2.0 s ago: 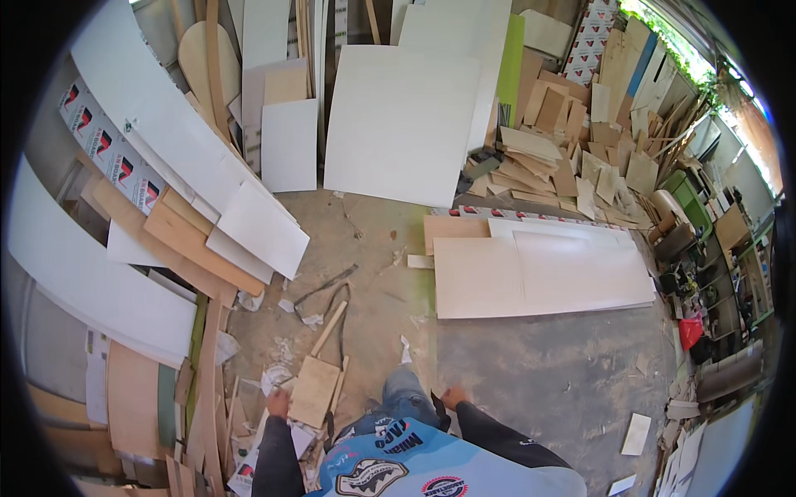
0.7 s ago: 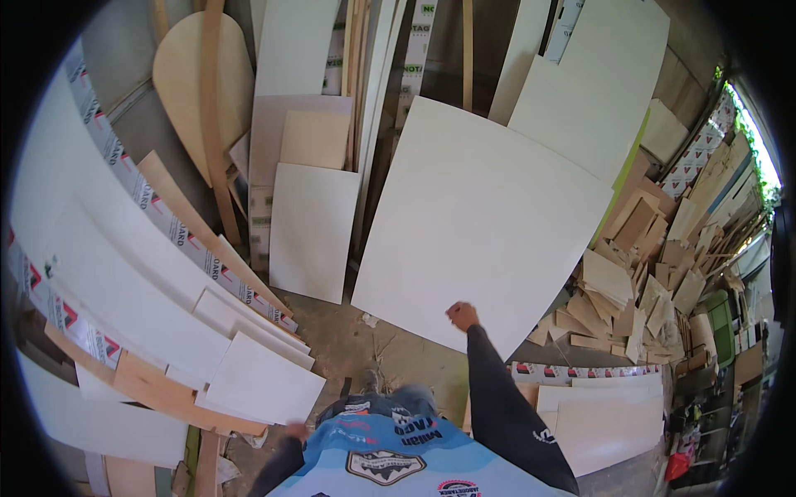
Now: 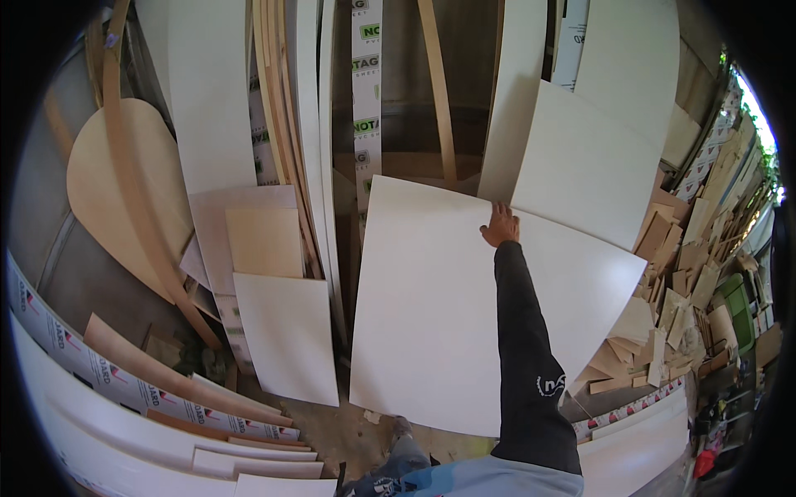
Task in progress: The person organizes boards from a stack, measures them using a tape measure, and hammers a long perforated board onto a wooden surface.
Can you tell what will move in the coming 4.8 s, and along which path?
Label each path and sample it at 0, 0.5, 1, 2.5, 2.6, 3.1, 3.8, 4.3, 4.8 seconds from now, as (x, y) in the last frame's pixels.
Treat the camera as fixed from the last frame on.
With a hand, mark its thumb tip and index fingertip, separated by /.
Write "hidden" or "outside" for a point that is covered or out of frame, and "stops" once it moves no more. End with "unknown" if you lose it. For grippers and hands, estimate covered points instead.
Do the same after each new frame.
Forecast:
large square white board: (473, 311) (471, 339) (434, 448) (393, 444) (397, 443) (400, 453) (416, 429) (409, 422) (387, 413)
tall glossy white board: (585, 168) (585, 168) (585, 168) (578, 310) (577, 332) (577, 359) (565, 214) (527, 206) (495, 216)
short cream board: hidden hidden (490, 339) (453, 356) (458, 366) (459, 384) (475, 358) (468, 345) (454, 358)
left hand: outside (284, 437)/(275, 430) (344, 422)/(342, 416) (355, 440)/(353, 428) (351, 443)/(350, 431) (334, 454)/(334, 446) (356, 420)/(355, 408) (368, 408)/(365, 393) (372, 398)/(365, 385)
right hand: (482, 228)/(494, 207) (504, 283)/(514, 274) (537, 490)/(531, 444) (516, 355)/(526, 336) (515, 381)/(525, 357) (505, 411)/(519, 384) (510, 276)/(518, 269) (503, 238)/(508, 237) (461, 277)/(466, 259)

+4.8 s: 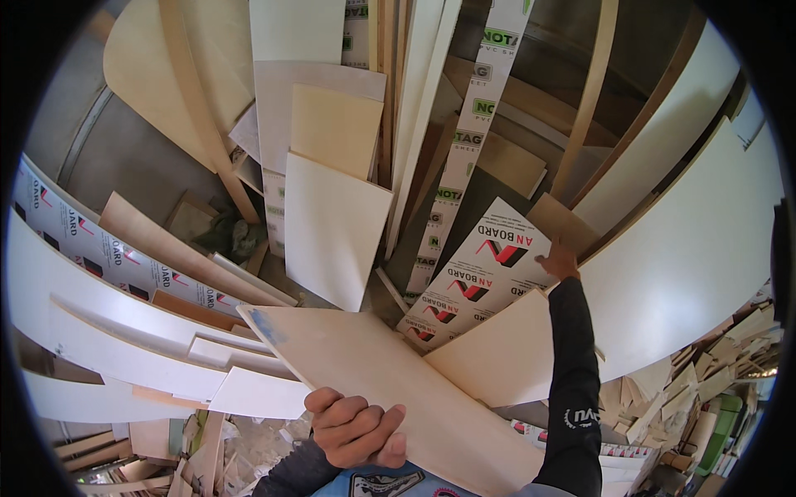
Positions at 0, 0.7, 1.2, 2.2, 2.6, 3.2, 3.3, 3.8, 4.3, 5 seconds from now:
large square white board: (404, 391) (362, 344) (435, 318) (473, 301) stops
left hand: (398, 432)/(396, 410) (420, 416)/(414, 400) (500, 372)/(476, 357) (333, 459)/(335, 459) (363, 479)/(365, 478) outside/(337, 496) outside/(339, 494) outside outside (280, 493)/(281, 491)
right hand: (542, 257)/(555, 239) (538, 269)/(552, 243) (537, 351)/(534, 323) (593, 215)/(604, 202) (380, 358)/(379, 356) (259, 398)/(262, 391) (251, 400)/(254, 393) (165, 395)/(167, 390) (118, 351)/(111, 345) (121, 367)/(119, 362)

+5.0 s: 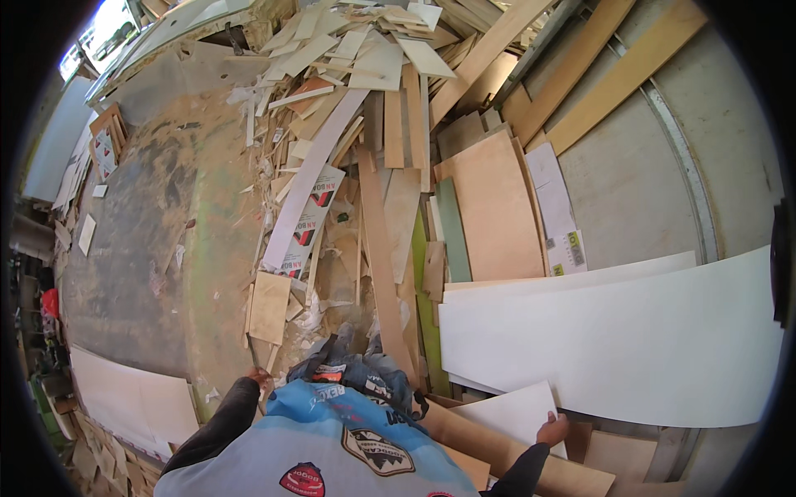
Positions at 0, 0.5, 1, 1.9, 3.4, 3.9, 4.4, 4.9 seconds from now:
rectangular white laminated panel: (512, 416) (567, 373) (507, 101) (171, 138) (100, 147) (109, 111) (129, 85) (140, 68)
left hand: (266, 371)/(268, 373) (261, 282)/(263, 281) (257, 365)/(264, 364) (181, 269)/(206, 244) (91, 250)/(98, 229) (86, 180)/(92, 166) (103, 128)/(110, 119) (114, 105)/(122, 98)
right hand: (551, 411)/(555, 417) (595, 288)/(602, 290) (690, 37)/(699, 74) outside (192, 82)/(211, 72) (185, 84)/(196, 88) (200, 62)/(208, 62) (194, 50)/(201, 50)

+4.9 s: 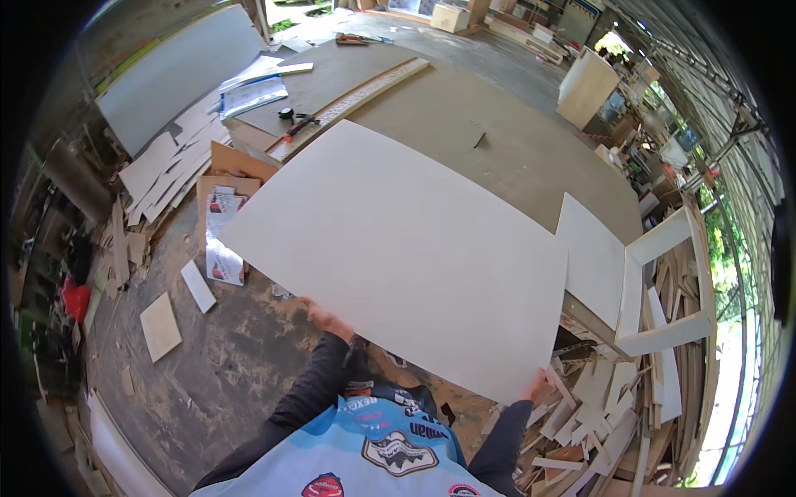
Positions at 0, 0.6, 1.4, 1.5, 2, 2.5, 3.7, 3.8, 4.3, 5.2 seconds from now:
rectangular white laminated panel: (404, 255) (397, 228) (436, 215) (431, 208) (443, 221) (443, 221) (443, 221) (443, 221) (426, 210) (432, 204)
left hand: (302, 298)/(324, 281) (305, 270)/(323, 259) (329, 236)/(350, 233) (329, 234)/(350, 231) (304, 245)/(323, 254) (332, 347)/(327, 352) (326, 293)/(321, 270) (324, 264)/(332, 232) (321, 245)/(361, 212) (328, 238)/(368, 205)
right hand: (540, 372)/(544, 373) (532, 355)/(536, 358) (525, 323)/(537, 323) (523, 321)/(536, 320) (554, 340)/(542, 341) (591, 344)/(587, 346) (589, 342)/(590, 348) (556, 323)/(563, 319) (446, 319)/(460, 278) (456, 313)/(463, 272)

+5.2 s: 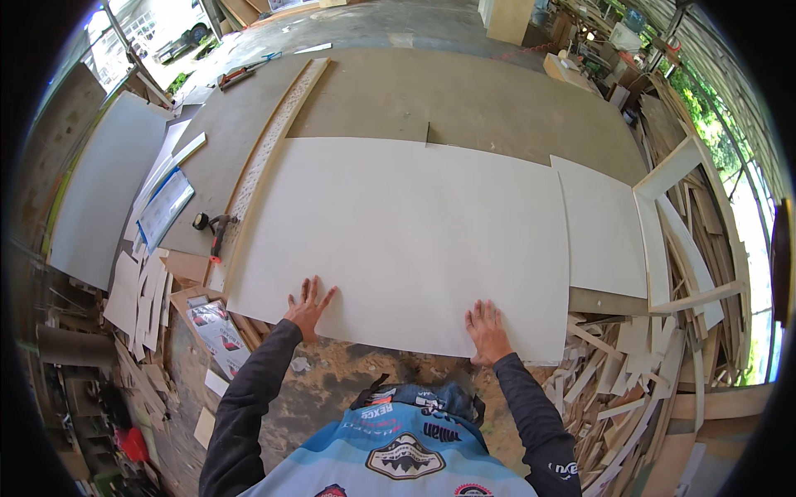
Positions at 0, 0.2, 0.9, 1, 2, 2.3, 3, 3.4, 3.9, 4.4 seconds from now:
rectangular white laminated panel: (404, 242) (405, 235) (409, 210) (411, 212) (419, 187) (419, 167) (435, 129) (439, 120) (444, 114) (492, 120)
left hand: (314, 341)/(335, 287) (316, 334)/(336, 278) (317, 302)/(339, 249) (318, 302)/(339, 249) (321, 276)/(343, 224) (327, 248)/(349, 199) (343, 190)/(363, 150) (346, 176)/(366, 139) unknown
right hand: (477, 356)/(469, 313) (476, 346)/(470, 302) (475, 320)/(470, 271) (474, 320)/(473, 274) (472, 293)/(471, 254) (475, 263)/(472, 226) (479, 204)/(476, 173) (478, 191)/(475, 159) (479, 183)/(475, 152) (486, 176)/(485, 146)

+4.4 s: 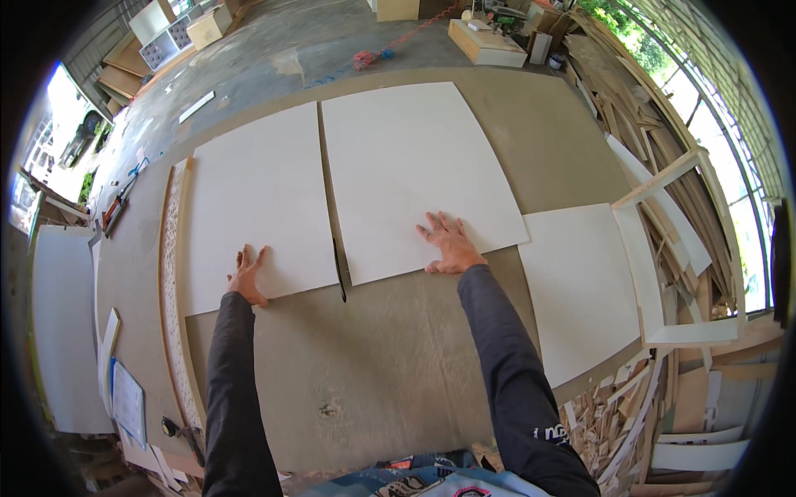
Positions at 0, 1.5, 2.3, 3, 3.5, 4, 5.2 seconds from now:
rectangular white laminated panel: (417, 180) (446, 173) (562, 298) (568, 290) (568, 272) stops
smaller white laminated panel: (259, 205) (258, 172) (258, 172) (258, 172) (258, 172) (258, 172) (242, 174)
left hand: (263, 306)/(266, 247) (279, 432)/(266, 422) (503, 392)/(489, 366) (537, 391)/(527, 374) (484, 400)/(481, 390) (324, 388)/(312, 382) (340, 385)/(316, 379)
right hand: (431, 271)/(419, 228) (554, 204)/(563, 212) (624, 347)/(623, 348) (629, 339)/(622, 332) (629, 337)/(623, 332) (650, 281)/(648, 271) (315, 142)/(326, 153)

